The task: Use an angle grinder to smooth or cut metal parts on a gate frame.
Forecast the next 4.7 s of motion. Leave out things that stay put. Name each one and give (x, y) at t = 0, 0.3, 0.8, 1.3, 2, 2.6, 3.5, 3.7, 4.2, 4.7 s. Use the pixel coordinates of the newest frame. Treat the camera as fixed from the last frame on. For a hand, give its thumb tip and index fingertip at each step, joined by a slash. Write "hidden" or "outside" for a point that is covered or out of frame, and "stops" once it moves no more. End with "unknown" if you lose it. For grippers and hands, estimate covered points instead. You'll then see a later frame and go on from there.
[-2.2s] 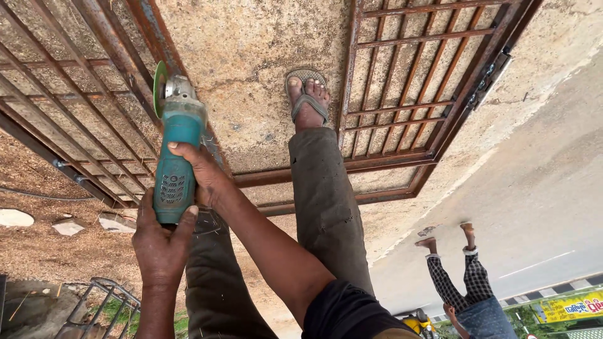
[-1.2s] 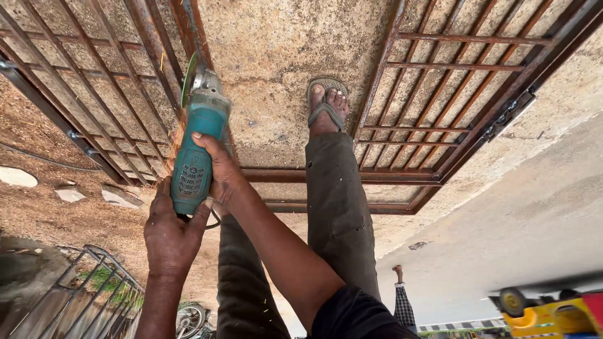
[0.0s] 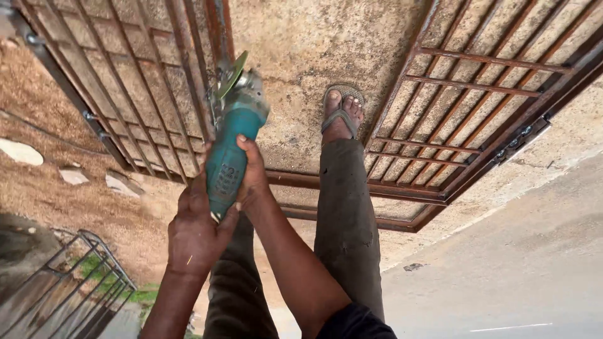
teal angle grinder with green disc: (235, 137) (232, 135) (216, 136) (209, 130) (239, 127) (123, 190) (66, 279) (83, 263) hidden hidden
left hand: (235, 204)/(194, 169) (239, 203)/(199, 166) (225, 202)/(183, 167) (220, 199)/(180, 171) (243, 216)/(202, 181) (203, 248)/(176, 231) (208, 285)/(196, 266) (142, 268)/(148, 241) unknown
right hand: (237, 136)/(212, 139) (243, 132)/(215, 136) (224, 132)/(203, 137) (210, 130)/(204, 134) (259, 144)/(225, 134) (204, 181)/(183, 159) (120, 266)/(116, 245) (116, 260)/(127, 241) (190, 219)/(193, 205) (213, 229)/(216, 219)

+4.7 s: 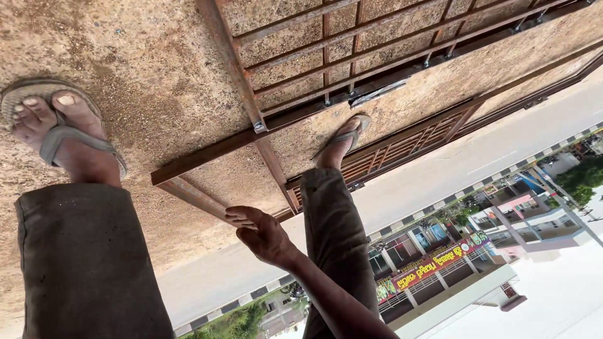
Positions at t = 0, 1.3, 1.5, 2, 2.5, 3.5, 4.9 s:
rusty barred metal gate panel: (377, 42) (289, 22) (275, 19) (222, 24) outside (556, 187) (359, 159)
right hand: (240, 225)/(230, 207) (320, 203)/(310, 183) (329, 212)/(318, 182) (328, 198)/(324, 174) (394, 197)/(380, 167) (419, 235)/(421, 222) (336, 181)/(336, 171)

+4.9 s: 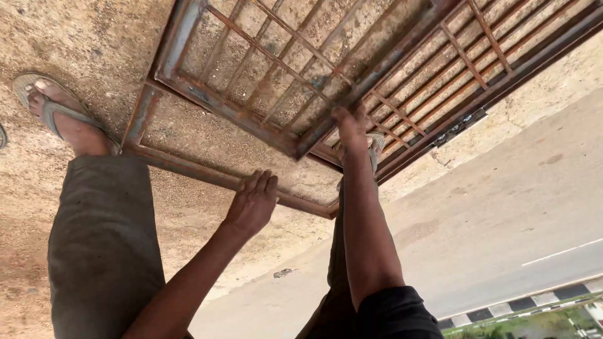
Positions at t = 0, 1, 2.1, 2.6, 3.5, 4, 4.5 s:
rusty barred metal gate panel: (301, 52) (283, 71) (283, 71) (278, 51) (329, 26) (297, 46) (297, 46)
left hand: (271, 195)/(271, 175) (196, 251)/(188, 231) (194, 199)/(189, 179) (179, 196)/(175, 178) (108, 210)/(111, 181) (168, 180)/(152, 158) (194, 46)/(162, 19)
right hand: (345, 112)/(348, 99) (416, 183)/(411, 173) (345, 153)/(347, 142) (312, 66)/(325, 68) (322, 75)/(325, 79) (306, 79)/(314, 75) (334, 110)/(357, 105)

